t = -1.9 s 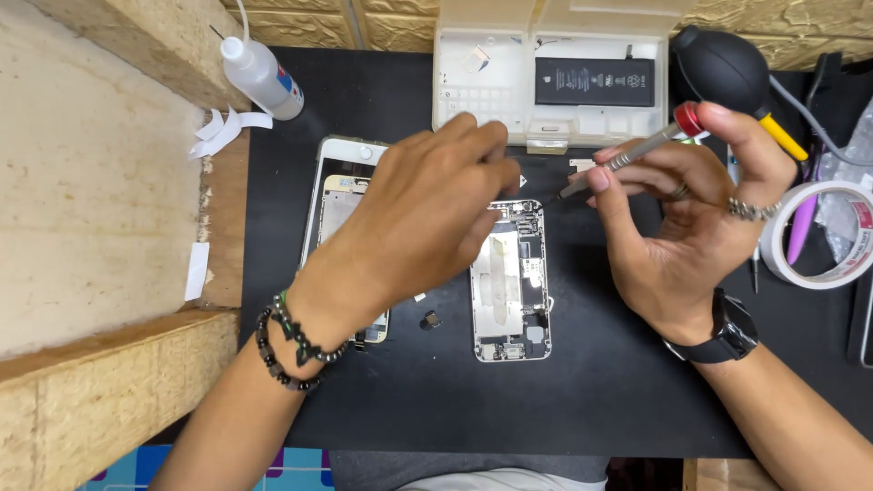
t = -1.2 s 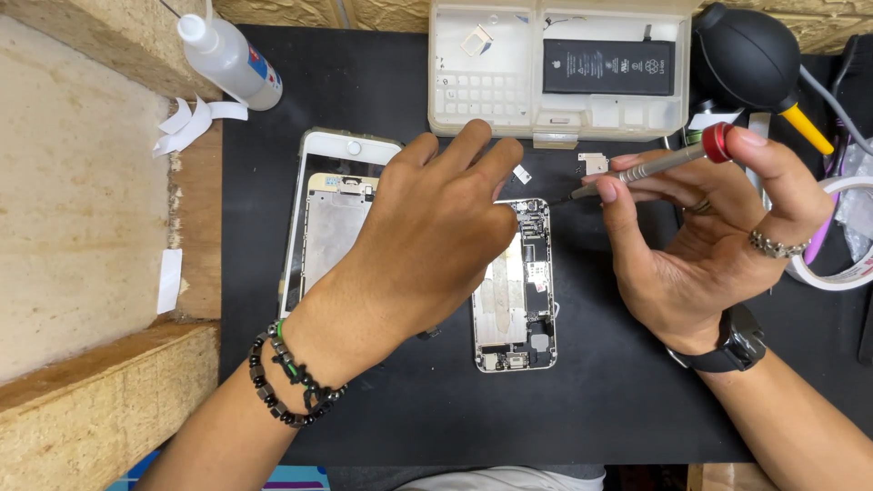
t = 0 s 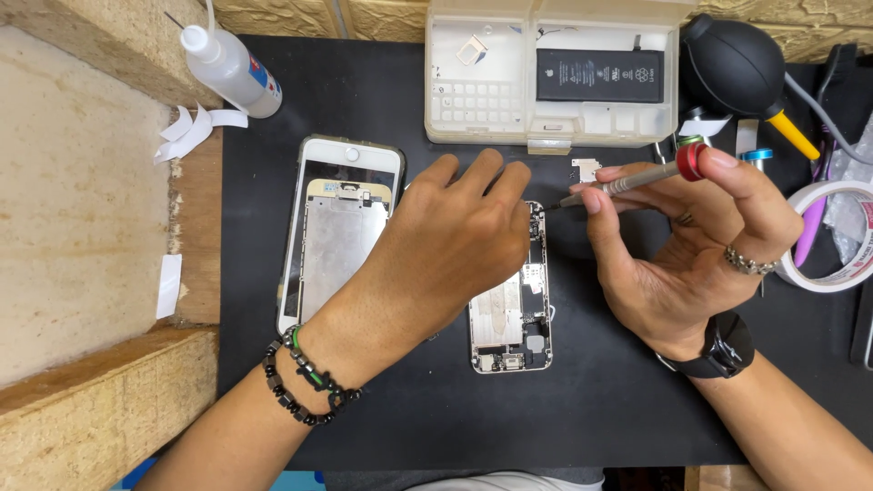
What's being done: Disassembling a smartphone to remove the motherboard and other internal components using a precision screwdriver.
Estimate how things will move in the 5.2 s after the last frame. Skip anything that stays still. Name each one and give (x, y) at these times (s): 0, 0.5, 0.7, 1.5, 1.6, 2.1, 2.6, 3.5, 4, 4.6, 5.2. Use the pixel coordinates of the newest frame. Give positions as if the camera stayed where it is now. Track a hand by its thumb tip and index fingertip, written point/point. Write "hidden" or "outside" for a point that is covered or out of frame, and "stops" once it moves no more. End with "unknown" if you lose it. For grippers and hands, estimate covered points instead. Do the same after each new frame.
silver precision screwdriver with red cap: (632, 181) (649, 168) (636, 175) (618, 242) (613, 246) (609, 248) (596, 275) (606, 282) (608, 269) stops
left hand: (484, 189)/(486, 249) (458, 195)/(480, 254) (452, 197)/(479, 256) (463, 203)/(485, 257) (463, 200)/(486, 255) (462, 203)/(484, 259) (449, 205)/(480, 264) (450, 205)/(481, 264) (446, 207)/(479, 264) (448, 205)/(481, 263) (456, 199)/(480, 261)
right hand: (596, 181)/(676, 166) (624, 178)/(729, 134) (612, 185)/(702, 145) (584, 244)/(649, 224) (579, 248)/(667, 253) (579, 249)/(702, 277) (562, 280)/(643, 279) (544, 314)/(671, 291) (589, 280)/(674, 272) (575, 285)/(666, 280) (572, 280)/(668, 275)

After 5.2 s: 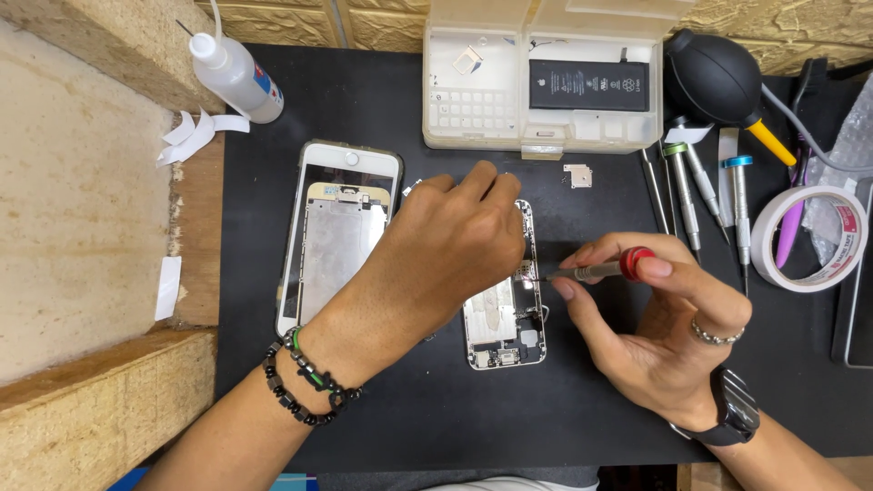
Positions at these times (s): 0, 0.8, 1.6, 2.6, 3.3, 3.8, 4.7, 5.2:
silver precision screwdriver with red cap: (595, 270) (604, 266) (660, 219) (667, 220) (706, 212) (714, 211) (691, 215) (684, 218)
left hand: (452, 201)/(475, 261) (440, 201)/(470, 260) (533, 283)/(559, 257) (533, 277)/(542, 275) (509, 290)/(569, 274) (467, 210)/(493, 221) (449, 198)/(477, 248) (441, 207)/(479, 252)
right hand: (564, 278)/(654, 269) (572, 274)/(663, 264) (625, 237)/(731, 184) (633, 230)/(736, 181) (657, 214)/(798, 178) (666, 211)/(815, 183) (651, 219)/(778, 184) (646, 217)/(775, 183)

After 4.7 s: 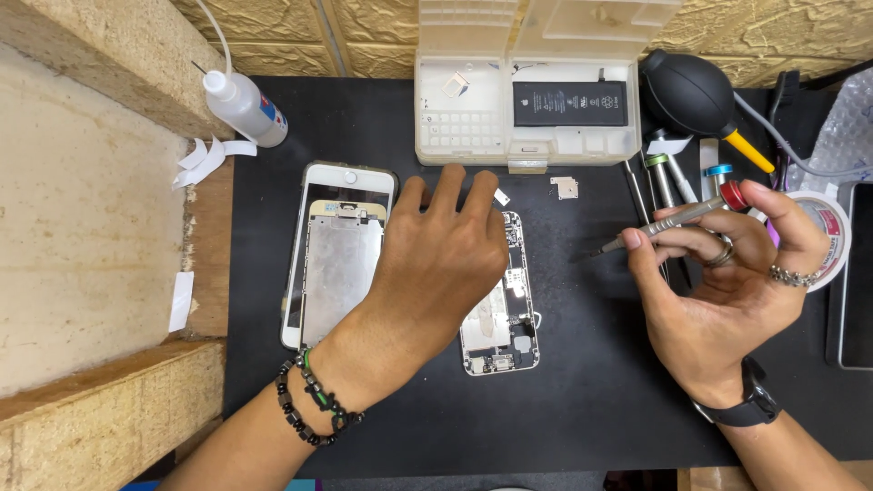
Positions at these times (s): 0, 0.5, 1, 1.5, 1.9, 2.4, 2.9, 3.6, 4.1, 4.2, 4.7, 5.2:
silver precision screwdriver with red cap: (668, 222) (662, 226) (661, 227) (658, 226) (660, 226) (688, 225) (677, 241) (689, 244) (688, 247) (678, 247) (682, 247) (687, 241)
smartphone motherboard: (514, 269) (513, 269) (515, 271) (505, 263) (513, 255) (526, 203) (584, 82) (571, 91) (574, 95) (575, 96) (591, 99) (588, 97)
left hand: (440, 213)/(468, 258) (434, 221)/(470, 262) (433, 216)/(467, 266) (432, 200)/(461, 243) (439, 196)/(466, 227) (465, 143)/(469, 190) (534, 35)/(527, 23) (517, 101)/(505, 86) (518, 113)/(510, 105) (519, 115)/(514, 104) (521, 112)/(531, 110) (550, 104)/(533, 116)
right hand: (633, 228)/(744, 192) (629, 226)/(741, 191) (625, 230)/(737, 196) (624, 234)/(734, 197) (627, 234)/(734, 197) (646, 236)/(763, 196) (645, 250)/(751, 199) (657, 249)/(760, 198) (652, 253)/(753, 201) (649, 252)/(752, 199) (654, 253)/(757, 201) (659, 247)/(773, 196)

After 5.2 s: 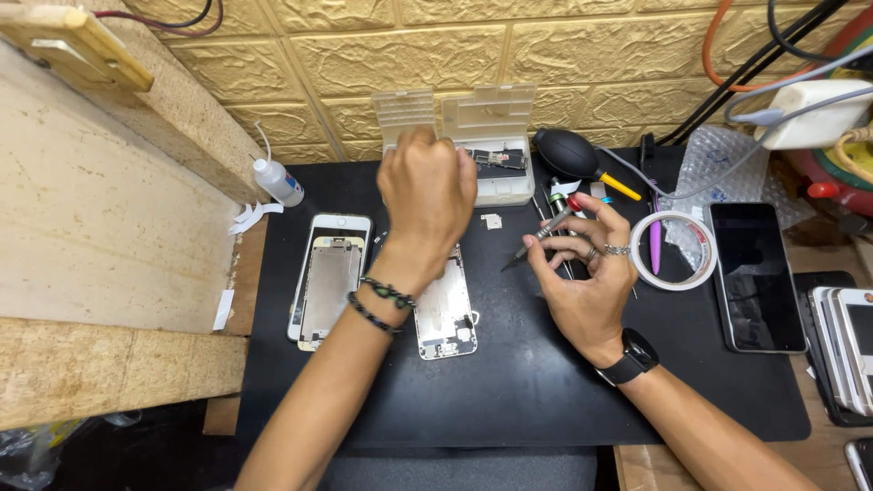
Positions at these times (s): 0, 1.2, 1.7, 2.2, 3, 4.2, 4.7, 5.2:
right hand: (532, 237)/(582, 195) (530, 238)/(568, 214) (529, 237)/(567, 212) (536, 233)/(571, 209) (530, 229)/(575, 194) (540, 232)/(573, 210) (540, 229)/(571, 207) (539, 226)/(568, 203)

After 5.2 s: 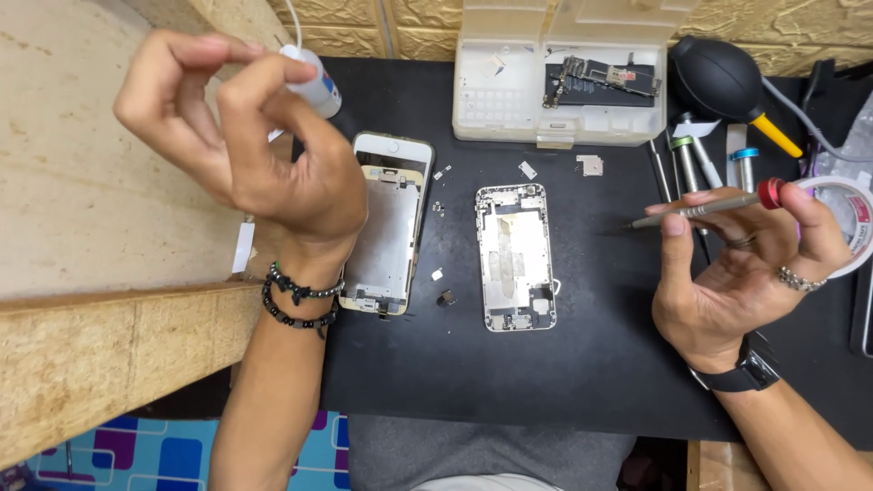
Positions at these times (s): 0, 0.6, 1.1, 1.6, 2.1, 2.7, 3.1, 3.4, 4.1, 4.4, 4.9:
silver precision screwdriver with red cap: (705, 209) (703, 206) (703, 205) (704, 211) (702, 216) (629, 291) (603, 301) (615, 290) (621, 277) stops
left hand: (239, 98)/(304, 62) (326, 144)/(357, 123) (338, 111)/(336, 161) (263, 87)/(321, 40) (454, 140)/(466, 145) (505, 230)/(523, 180) (502, 228)/(521, 186) (485, 196)/(509, 158) (454, 145)/(458, 143) (459, 197)/(463, 185) (457, 205)/(466, 217)
right hand: (683, 206)/(774, 190) (683, 202)/(778, 186) (683, 204)/(778, 194) (682, 213)/(782, 196) (677, 216)/(784, 208) (596, 299)/(711, 284) (574, 305)/(649, 304) (584, 286)/(674, 297) (594, 274)/(671, 270) (596, 273)/(682, 268) (598, 273)/(689, 261)

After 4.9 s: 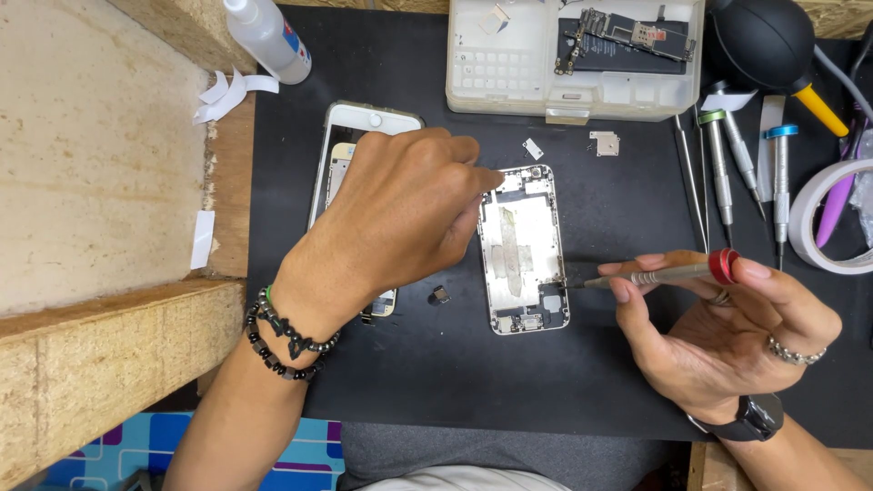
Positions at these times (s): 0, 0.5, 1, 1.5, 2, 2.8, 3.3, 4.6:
silver precision screwdriver with red cap: (659, 274) (636, 296) (648, 297) (761, 250) (641, 302) (624, 308) (621, 308) (609, 307)
left hand: (460, 189)/(470, 201) (477, 196)/(450, 197) (481, 169)/(452, 180) (479, 135)/(467, 144) (473, 145)/(449, 164) (469, 144)/(444, 166) (471, 143)/(444, 168) (474, 164)/(444, 183)
right hand: (622, 269)/(743, 265) (594, 292)/(752, 356) (607, 297)/(733, 315) (709, 242)/outside (597, 304)/(742, 334) (576, 310)/(679, 314) (572, 309)/(670, 303) (554, 327)/(669, 325)

